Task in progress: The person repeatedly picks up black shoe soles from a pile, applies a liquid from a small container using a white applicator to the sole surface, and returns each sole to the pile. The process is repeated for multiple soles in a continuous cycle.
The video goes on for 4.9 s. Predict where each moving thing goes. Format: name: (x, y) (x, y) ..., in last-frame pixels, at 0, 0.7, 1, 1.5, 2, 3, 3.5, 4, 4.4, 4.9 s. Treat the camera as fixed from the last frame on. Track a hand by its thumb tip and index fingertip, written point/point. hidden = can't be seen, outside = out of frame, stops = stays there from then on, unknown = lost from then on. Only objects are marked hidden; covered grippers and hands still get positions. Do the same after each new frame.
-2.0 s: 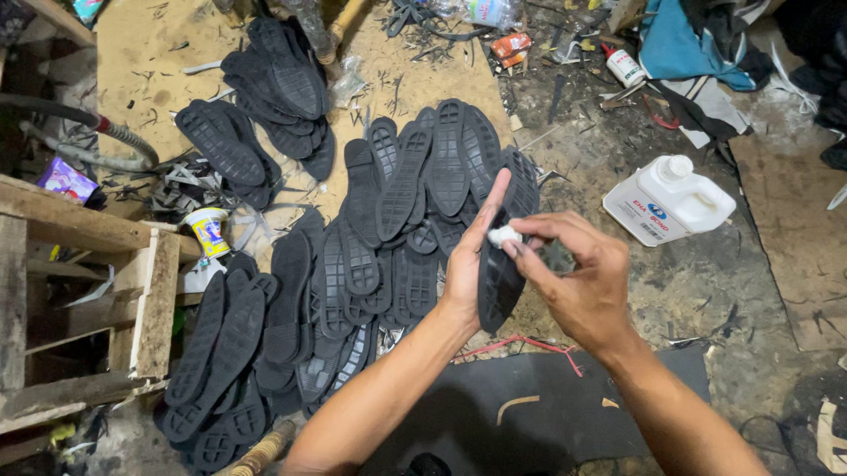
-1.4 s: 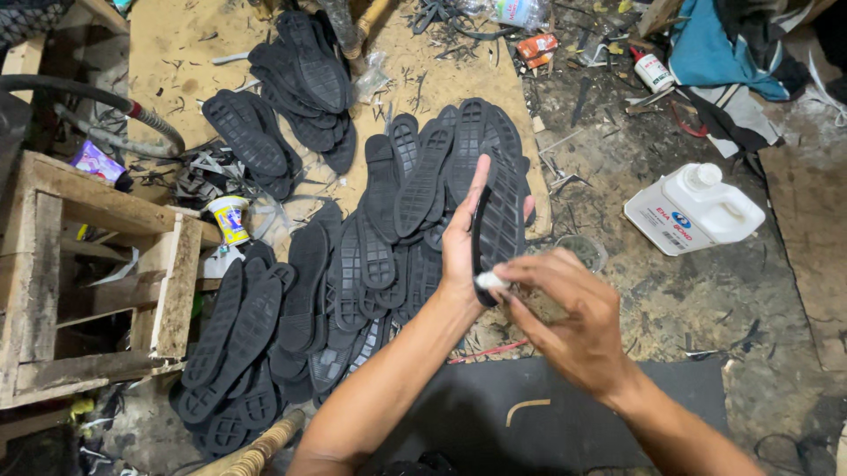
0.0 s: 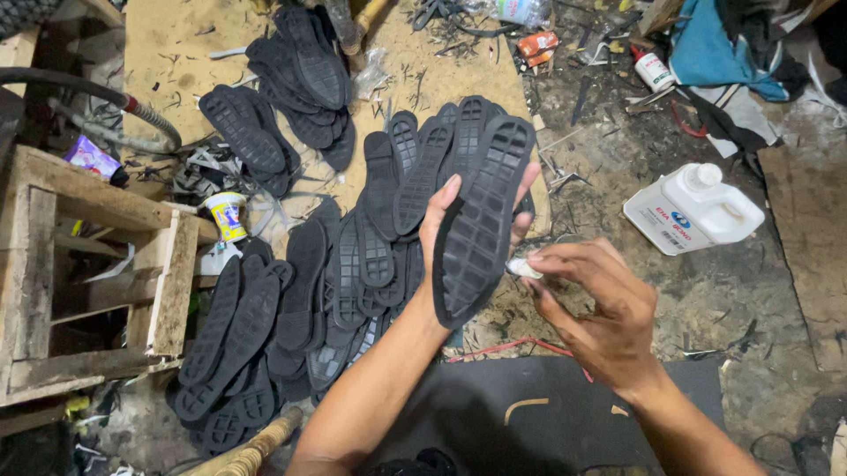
black rubber shoe sole: (482, 221) (492, 228) (496, 230) (513, 239) (518, 248) (531, 268) (530, 271) (534, 266) (532, 262) (526, 264)
small white applicator: (521, 267) (509, 279) (512, 285) (552, 239) (607, 194) (642, 174) (621, 182) (558, 222) (517, 260) (562, 214)
left hand: (451, 175)/(515, 152) (461, 193)/(501, 146) (466, 199)/(509, 148) (479, 217)/(532, 160) (479, 230)/(548, 167) (499, 254)/(571, 202) (507, 258)/(576, 204) (499, 211)/(564, 198) (472, 200)/(555, 194) (467, 196)/(557, 191)
right hand: (534, 286)/(536, 258) (520, 296)/(525, 274) (524, 302)/(525, 279) (562, 255)/(570, 236) (611, 211)/(619, 190) (648, 185)/(666, 168) (626, 195)/(640, 177) (569, 230)/(573, 217) (526, 273)/(534, 250) (574, 226)/(578, 204)

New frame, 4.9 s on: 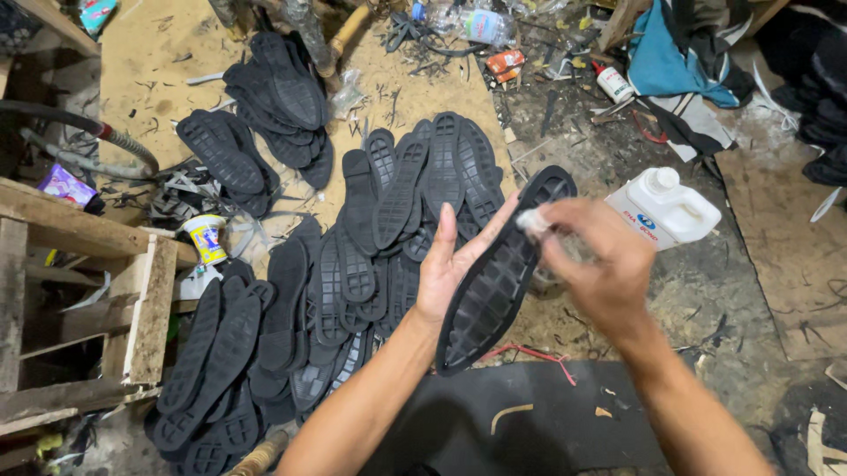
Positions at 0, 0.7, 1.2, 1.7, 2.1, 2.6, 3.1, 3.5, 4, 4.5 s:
black rubber shoe sole: (502, 271) (474, 256) (497, 262) (489, 249) (379, 185) (291, 80) stops
black rubber shoe sole: (400, 190) (400, 190) (400, 190) (400, 190) (407, 188) (412, 187) (394, 230) (403, 218) (483, 239) (506, 256)
small white applicator: (532, 221) (467, 303) (536, 211) (496, 272) (532, 258) (559, 238) (557, 244) (555, 265) (567, 219) (518, 224)
left hand: (441, 208)/(527, 199) (428, 197)/(489, 187) (449, 207)/(520, 198) (452, 210)/(485, 180) (304, 143)/(348, 125) (415, 204)/(383, 186) (374, 207)/(388, 178) (366, 198)/(387, 145) (458, 217)/(488, 180) (488, 241)/(514, 200)
right hand: (544, 232)/(546, 210) (474, 329)/(474, 311) (547, 220)/(550, 198) (504, 280)/(503, 262) (543, 267)/(543, 245) (562, 247)/(563, 225) (562, 254)/(562, 238) (556, 273)/(556, 258) (572, 233)/(577, 217) (524, 233)/(532, 210)

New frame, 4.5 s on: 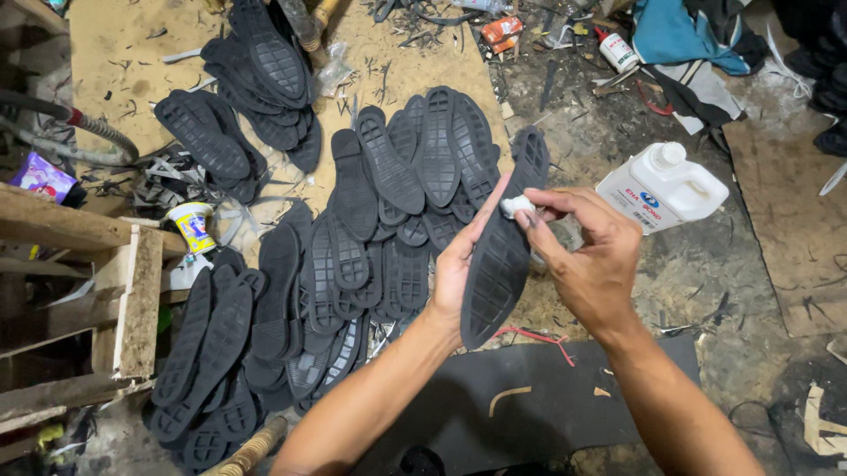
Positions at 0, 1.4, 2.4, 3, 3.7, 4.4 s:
black rubber shoe sole: (503, 241) (459, 219) (449, 218) (456, 241) (495, 274) (498, 282)
small white applicator: (516, 206) (454, 304) (584, 193) (564, 238) (487, 265) (568, 179)
left hand: (484, 224)/(512, 180) (424, 182)/(454, 157) (409, 182)/(461, 160) (431, 200)/(473, 149) (448, 211)/(517, 192) (479, 243)/(536, 186)
right hand: (523, 216)/(531, 191) (472, 313)/(468, 290) (589, 212)/(597, 190) (564, 244)/(567, 228) (500, 278)/(503, 256) (574, 192)/(582, 167)

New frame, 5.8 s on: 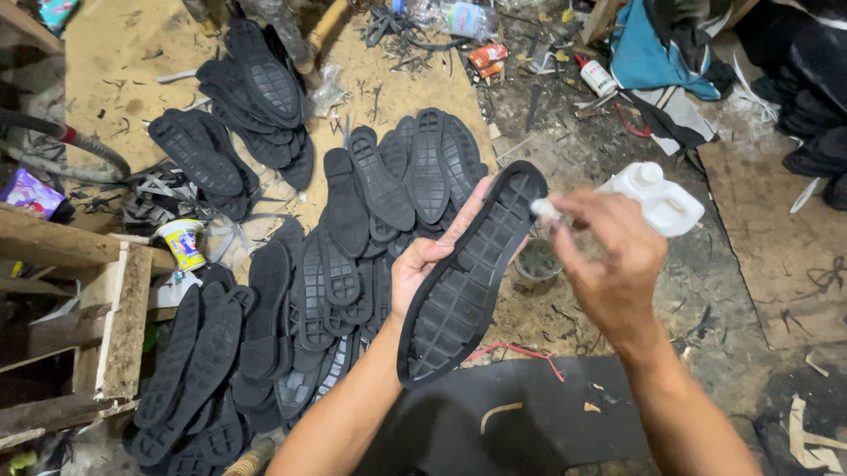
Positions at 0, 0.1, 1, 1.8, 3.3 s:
black rubber shoe sole: (468, 275) (465, 271) (475, 250) (457, 242) (414, 215)
small white applicator: (544, 209) (514, 243) (515, 224) (491, 252) (454, 322)
left hand: (434, 251)/(491, 182) (429, 247)/(487, 180) (427, 237)/(484, 185) (410, 222)/(483, 204) (375, 201)/(410, 180)
right hand: (552, 221)/(556, 199) (530, 253)/(528, 229) (526, 240)/(526, 217) (497, 268)/(497, 249) (471, 337)/(468, 318)

